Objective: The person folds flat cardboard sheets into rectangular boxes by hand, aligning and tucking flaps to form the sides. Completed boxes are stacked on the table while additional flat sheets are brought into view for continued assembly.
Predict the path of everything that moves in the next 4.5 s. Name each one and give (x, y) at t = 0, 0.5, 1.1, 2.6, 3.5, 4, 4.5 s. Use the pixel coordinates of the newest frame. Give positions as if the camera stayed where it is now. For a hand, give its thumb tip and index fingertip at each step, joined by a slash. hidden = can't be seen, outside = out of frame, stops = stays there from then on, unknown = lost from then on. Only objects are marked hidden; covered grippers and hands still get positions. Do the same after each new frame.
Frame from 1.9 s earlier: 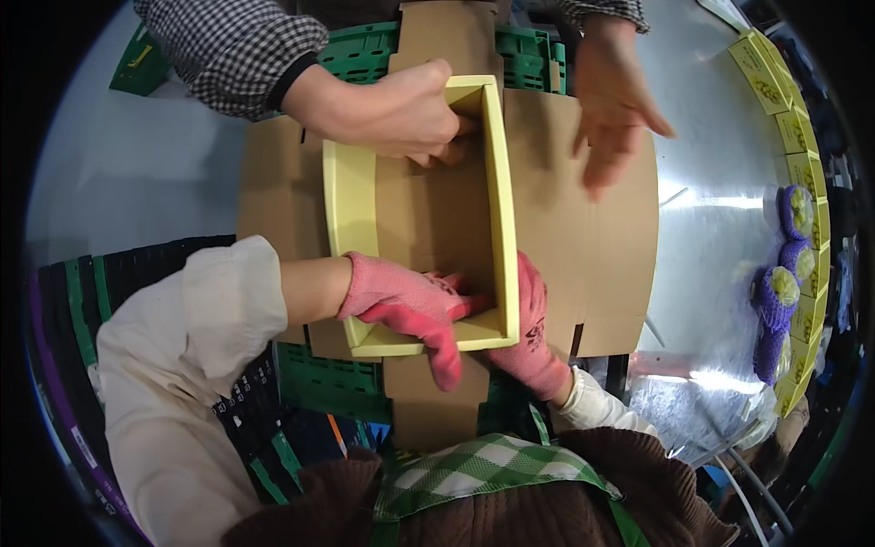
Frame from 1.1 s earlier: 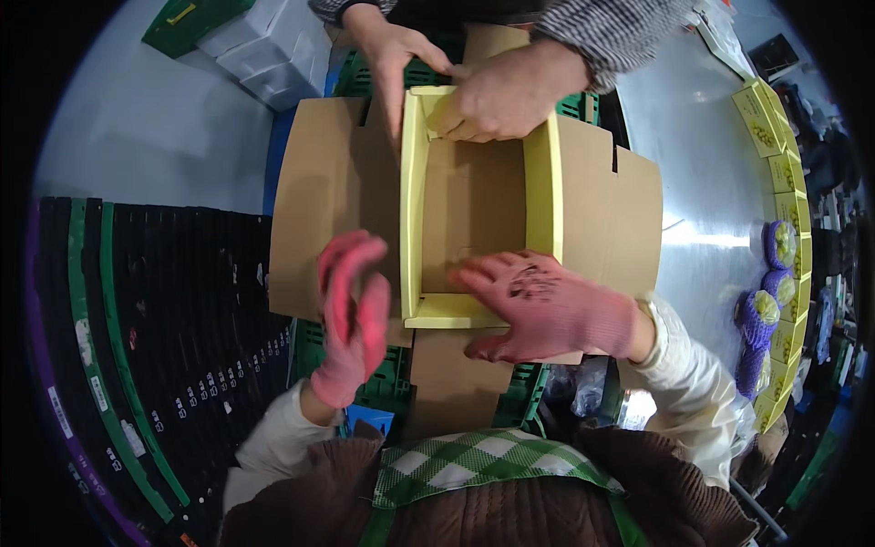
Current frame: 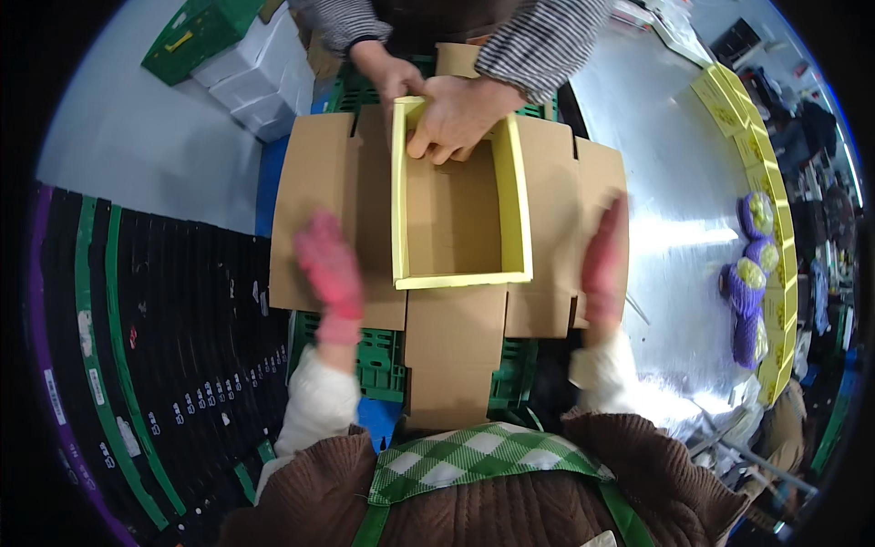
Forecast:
yellow cardboard box: (454, 239) (461, 235) (458, 224) (468, 234) (466, 200) (473, 201) (473, 201)
left hand: (316, 235)/(324, 208) (308, 236)/(253, 221) (293, 241)/(247, 232) (403, 354)/(427, 304) (463, 292)/(446, 261) (470, 287)/(453, 259) (472, 254)/(449, 219)
right hand: (594, 206)/(584, 186) (614, 245)/(632, 236) (611, 265)/(629, 257) (549, 309)/(529, 290) (527, 318)/(532, 274) (529, 327)/(523, 293) (517, 265)/(537, 216)

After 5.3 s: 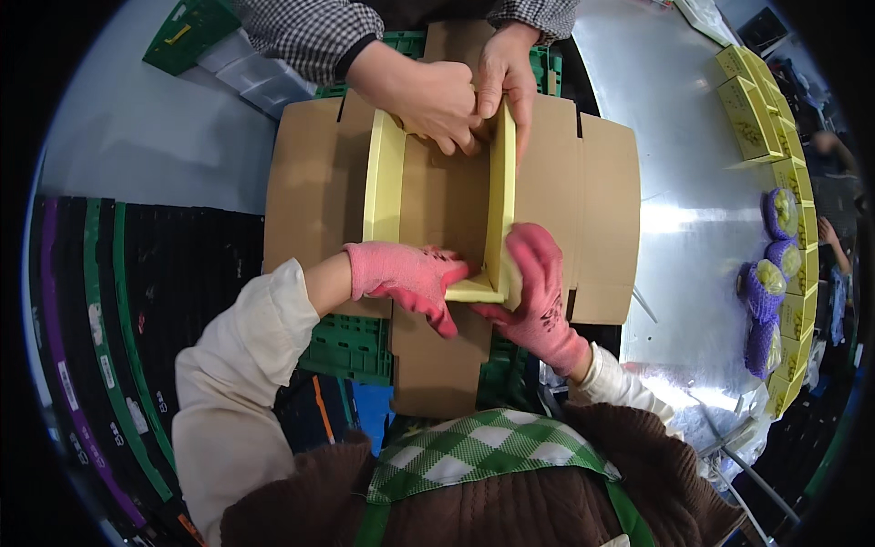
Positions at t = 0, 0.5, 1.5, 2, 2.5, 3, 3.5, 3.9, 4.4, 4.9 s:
yellow cardboard box: (442, 202) (415, 229) (424, 226) (406, 207) (478, 204) (527, 223) (501, 210) (710, 78) stops
left hand: (444, 326)/(473, 285) (438, 342)/(469, 281) (448, 331)/(471, 290) (443, 327)/(460, 302) (350, 261)/(352, 223) (381, 249)/(395, 215) (377, 232)/(392, 202) (337, 259)/(303, 236) (300, 245)/(272, 241) (292, 250)/(254, 233)
right hand: (475, 300)/(494, 241) (473, 294)/(500, 225) (484, 239)/(499, 182) (482, 227)/(502, 177) (420, 302)/(416, 298) (467, 329)/(421, 289) (462, 305)/(423, 273) (601, 267)/(625, 243) (599, 268)/(617, 265) (616, 274)/(646, 264)

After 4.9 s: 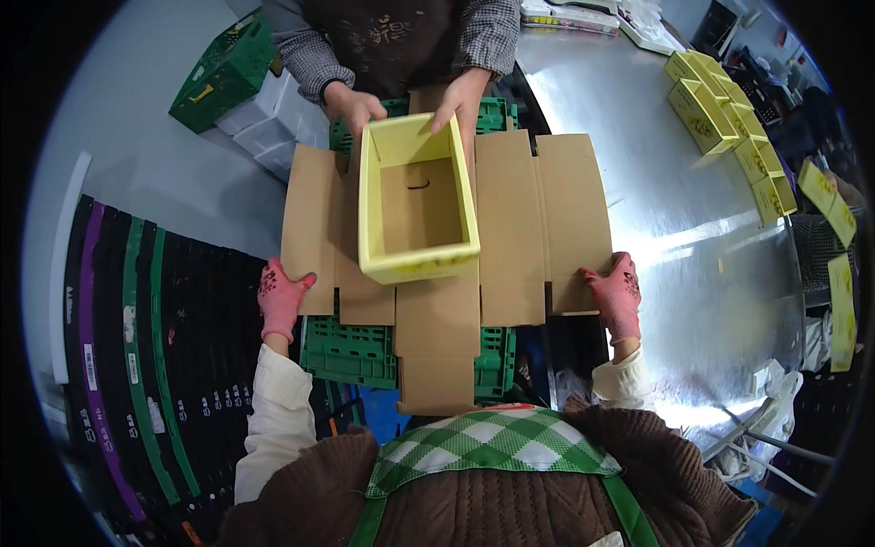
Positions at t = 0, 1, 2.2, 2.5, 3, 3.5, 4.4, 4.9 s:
yellow cardboard box: (437, 239) (439, 227) (436, 211) (432, 201) (439, 200) (439, 204) (442, 226) (437, 231)
left hand: (313, 278)/(281, 264) (370, 256)/(334, 224) (436, 289)/(430, 238) (437, 283)/(413, 271) (419, 270)/(428, 240) (443, 252)/(426, 226) (474, 309)/(487, 274) (460, 311)/(485, 291)
right hand: (586, 270)/(614, 259) (512, 254)/(536, 229) (460, 269)/(468, 252) (507, 332)/(479, 307) (490, 254)/(474, 228) (486, 259)/(463, 215) (488, 290)/(502, 224) (485, 280)/(492, 226)

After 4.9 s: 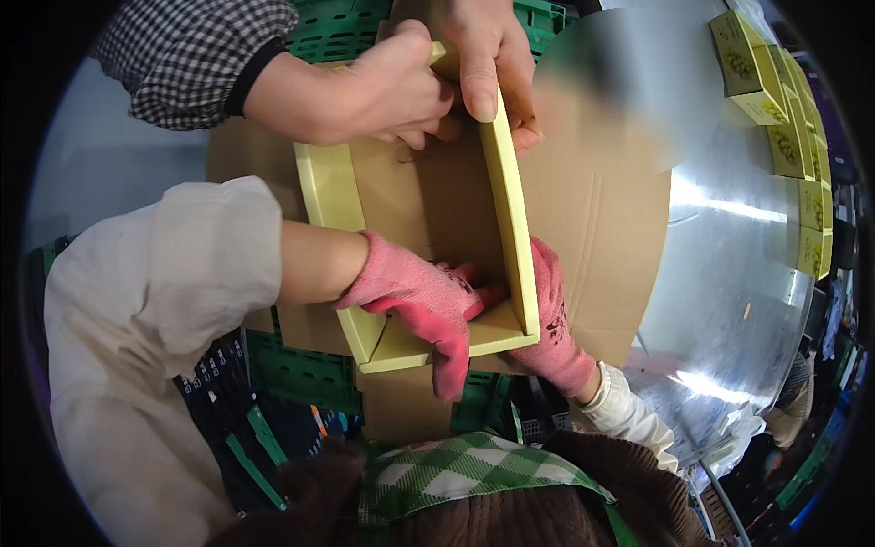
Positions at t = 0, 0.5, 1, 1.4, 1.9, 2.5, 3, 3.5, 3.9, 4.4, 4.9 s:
yellow cardboard box: (421, 212) (439, 172) (508, 173) (525, 164) (782, 206) stops
yellow cardboard box: (437, 226) (437, 226) (437, 226) (437, 226) (437, 226) (417, 205) (425, 201) (417, 197) (425, 196) (422, 214) (413, 213)
left hand: (441, 391)/(482, 311) (457, 343)/(470, 293) (326, 313)/(341, 250) (340, 295)/(350, 234) (269, 256)/(285, 212) (250, 229)/(200, 230) (243, 250)/(212, 244) (344, 266)/(332, 237) (316, 253)/(279, 226) (364, 359)/(370, 297) (368, 339)/(330, 322)
right hand: (484, 306)/(514, 234) (552, 336)/(525, 255) (427, 376)/(387, 298) (453, 357)/(404, 291) (616, 241)/(630, 191) (628, 273)/(654, 268) (615, 286)/(636, 280) (499, 289)/(520, 267) (533, 290)/(573, 264) (513, 326)/(499, 290) (484, 371)/(500, 339)

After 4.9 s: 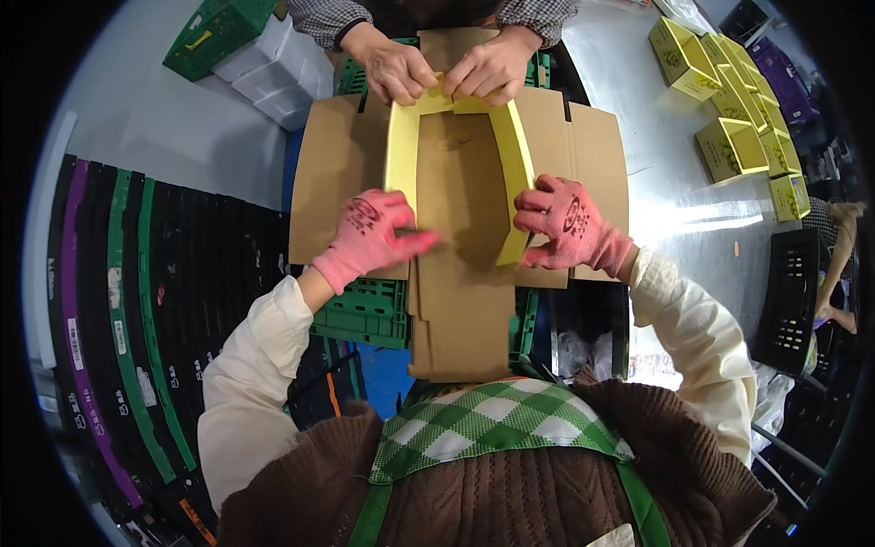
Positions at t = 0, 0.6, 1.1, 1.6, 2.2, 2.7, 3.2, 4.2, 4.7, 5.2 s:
yellow cardboard box: (458, 171) (474, 151) (482, 165) (478, 151) (471, 151) (478, 137) (482, 116) (431, 136) (462, 148) (633, 37)
left hand: (432, 244)/(403, 231) (470, 245)/(444, 234) (466, 246)/(453, 235) (449, 191)/(416, 154) (496, 256)/(492, 206) (507, 271)/(523, 237) (492, 263)/(514, 227) (413, 215)/(426, 197) (413, 199)/(405, 173) (333, 227)/(291, 221)
right hand: (521, 258)/(528, 224) (540, 262)/(520, 231) (537, 275)/(522, 251) (518, 221)/(538, 172) (512, 250)/(506, 226) (500, 239)/(517, 186) (545, 226)/(530, 151) (481, 257)/(444, 242) (524, 164)/(521, 149) (626, 228)/(634, 218)

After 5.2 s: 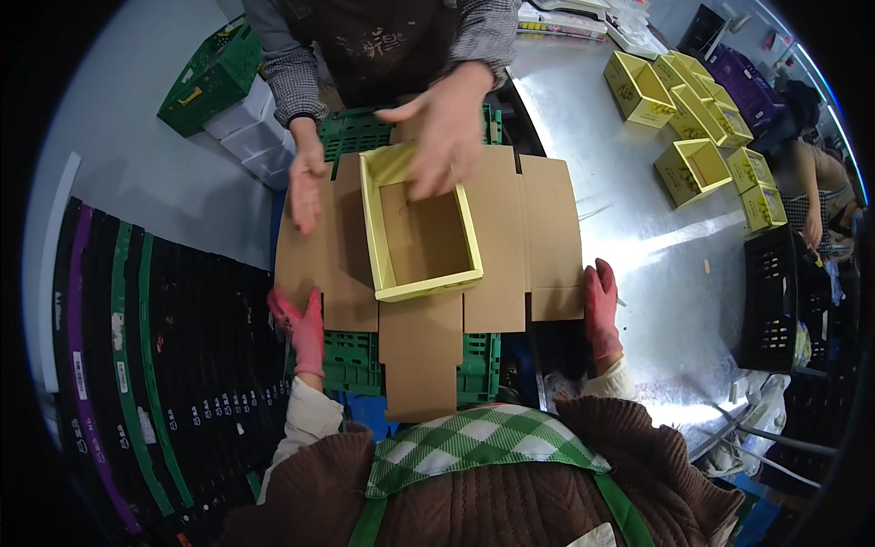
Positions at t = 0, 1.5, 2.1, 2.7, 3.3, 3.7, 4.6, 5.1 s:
yellow cardboard box: (425, 250) (426, 247) (415, 225) (410, 227) (415, 222) (417, 235) (424, 236) (420, 251)
left hand: (315, 288)/(278, 282) (358, 273)/(331, 264) (405, 292)/(403, 265) (398, 294)/(390, 270) (417, 310)/(392, 310) (412, 312)/(410, 296) (432, 326)/(407, 299) (449, 341)/(466, 307)
right hand: (585, 267)/(594, 256) (499, 273)/(535, 257) (463, 257)/(447, 232) (444, 303)/(464, 283) (488, 366)/(454, 357) (458, 312)/(444, 272) (471, 310)/(468, 292) (454, 312)/(474, 255)

